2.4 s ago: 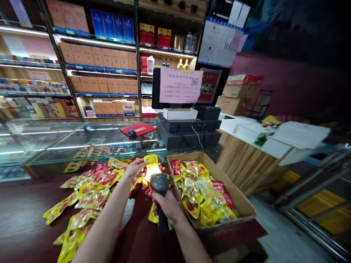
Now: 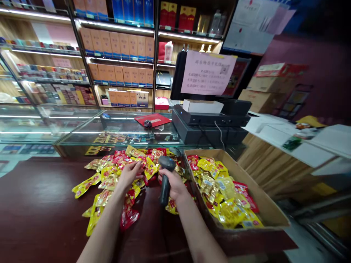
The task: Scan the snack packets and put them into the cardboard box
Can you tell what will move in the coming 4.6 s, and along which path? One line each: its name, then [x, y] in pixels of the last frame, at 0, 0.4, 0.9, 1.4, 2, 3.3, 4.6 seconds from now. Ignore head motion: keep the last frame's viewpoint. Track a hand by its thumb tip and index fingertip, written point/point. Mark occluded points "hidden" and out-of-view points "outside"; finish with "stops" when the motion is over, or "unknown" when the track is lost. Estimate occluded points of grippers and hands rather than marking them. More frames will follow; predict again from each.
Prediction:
black handheld barcode scanner: [166, 176] [159, 172] [168, 177] [180, 189] [180, 193] [240, 192] hidden
yellow snack packet: [150, 167] [148, 167] [154, 175] [163, 181] [163, 180] [200, 172] [205, 181]
left hand: [143, 162]/[144, 162] [145, 163]/[145, 162] [153, 170]/[151, 173] [165, 178]/[162, 173] [166, 179]/[164, 173] [187, 147]/[208, 163] [143, 153]/[156, 159]
right hand: [160, 170]/[159, 168] [153, 167]/[153, 166] [160, 177]/[157, 173] [171, 187]/[170, 187] [171, 190]/[173, 196] [233, 176]/[223, 173] unknown

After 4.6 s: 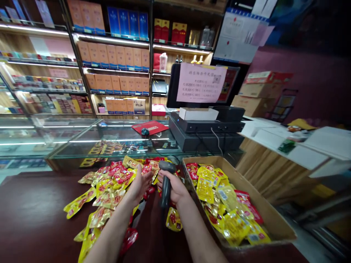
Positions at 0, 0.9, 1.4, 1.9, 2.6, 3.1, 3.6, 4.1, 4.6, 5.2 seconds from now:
black handheld barcode scanner: hidden [169, 187] [184, 203] [181, 204] [186, 201] [212, 196] [259, 183] [227, 185] [180, 196] [175, 192]
gold foil snack packet: [154, 170] [153, 174] [166, 177] [165, 180] [167, 188] [189, 181] hidden hidden hidden hidden
yellow snack packet: hidden hidden hidden hidden hidden hidden hidden hidden [168, 185] [163, 180]
left hand: [140, 165]/[154, 170] [158, 176]/[157, 178] [169, 183]/[168, 182] [170, 186]/[169, 184] [161, 177]/[166, 183] [174, 159]/[190, 171] [221, 142]/[228, 157] [185, 148]/[195, 160] [148, 173]/[159, 180] [163, 182]/[163, 179]

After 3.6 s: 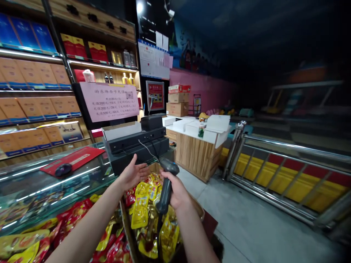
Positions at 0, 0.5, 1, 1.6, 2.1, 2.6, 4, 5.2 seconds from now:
black handheld barcode scanner: [167, 183] [140, 202] [90, 253] [87, 248] [89, 250] [84, 258] [157, 202] [95, 258]
yellow snack packet: hidden hidden [69, 249] [59, 247] outside outside [133, 206] hidden
left hand: [137, 155]/[150, 165] [96, 179]/[117, 185] [38, 248]/[72, 240] [76, 241]/[82, 232] [70, 249]/[77, 236] [77, 241]/[72, 240] [115, 175]/[138, 188] [47, 236]/[90, 232]
right hand: [162, 173]/[161, 171] [133, 192]/[132, 189] [76, 246]/[83, 237] [71, 249]/[75, 246] [72, 248]/[77, 237] [68, 255]/[72, 261] [150, 192]/[149, 189] [80, 259]/[86, 245]

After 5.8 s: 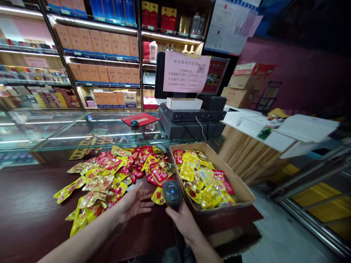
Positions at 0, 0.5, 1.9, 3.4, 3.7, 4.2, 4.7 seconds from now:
black handheld barcode scanner: [173, 202] [167, 205] [156, 204] [268, 205] [213, 195] hidden hidden
yellow snack packet: [159, 196] [154, 197] [149, 168] hidden hidden hidden hidden
red snack packet: [116, 216] [116, 216] [116, 216] [116, 216] [116, 216] [116, 216] [124, 208]
left hand: [145, 184]/[152, 190] [158, 197]/[156, 187] [149, 165]/[147, 165] [205, 151]/[205, 160] [171, 152]/[174, 159] [94, 192]/[106, 197] [108, 200]/[120, 206]
right hand: [166, 207]/[165, 192] [159, 206]/[159, 197] [146, 203]/[149, 205] [253, 190]/[256, 192] [202, 186]/[202, 185] unknown

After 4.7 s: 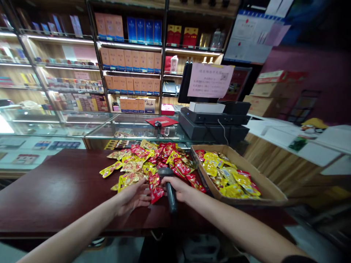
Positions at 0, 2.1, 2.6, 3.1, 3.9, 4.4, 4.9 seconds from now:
black handheld barcode scanner: hidden [192, 182] [209, 172] [273, 168] [196, 164] [151, 167] [154, 164]
red snack packet: [156, 188] hidden [186, 163] [233, 155] [240, 173] stops
gold foil snack packet: hidden hidden hidden hidden hidden [134, 162] [156, 161]

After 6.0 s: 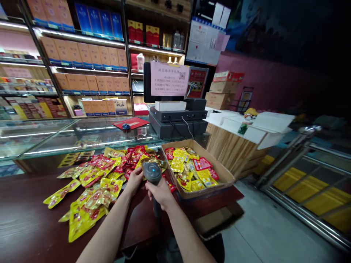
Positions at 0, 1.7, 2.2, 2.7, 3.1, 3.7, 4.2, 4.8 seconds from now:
black handheld barcode scanner: [154, 183] [200, 154] [209, 157] [145, 168] [121, 185] [127, 188] [152, 178] [149, 177]
gold foil snack packet: [144, 165] [183, 155] hidden hidden hidden hidden hidden hidden
gold foil snack packet: hidden hidden hidden hidden [99, 195] [111, 193] [139, 169] [140, 170]
left hand: [147, 170]/[150, 166] [168, 131]/[184, 145] [173, 137]/[182, 148] [91, 154]/[113, 160] [52, 191]/[86, 191] [109, 190]/[117, 180] [137, 170]/[140, 166] [140, 170]/[141, 164]
right hand: [146, 185]/[146, 189] [192, 146]/[191, 147] [201, 148]/[202, 150] [137, 162]/[135, 164] [111, 180]/[110, 183] [118, 183]/[119, 181] [143, 173]/[143, 172] [141, 177]/[143, 181]

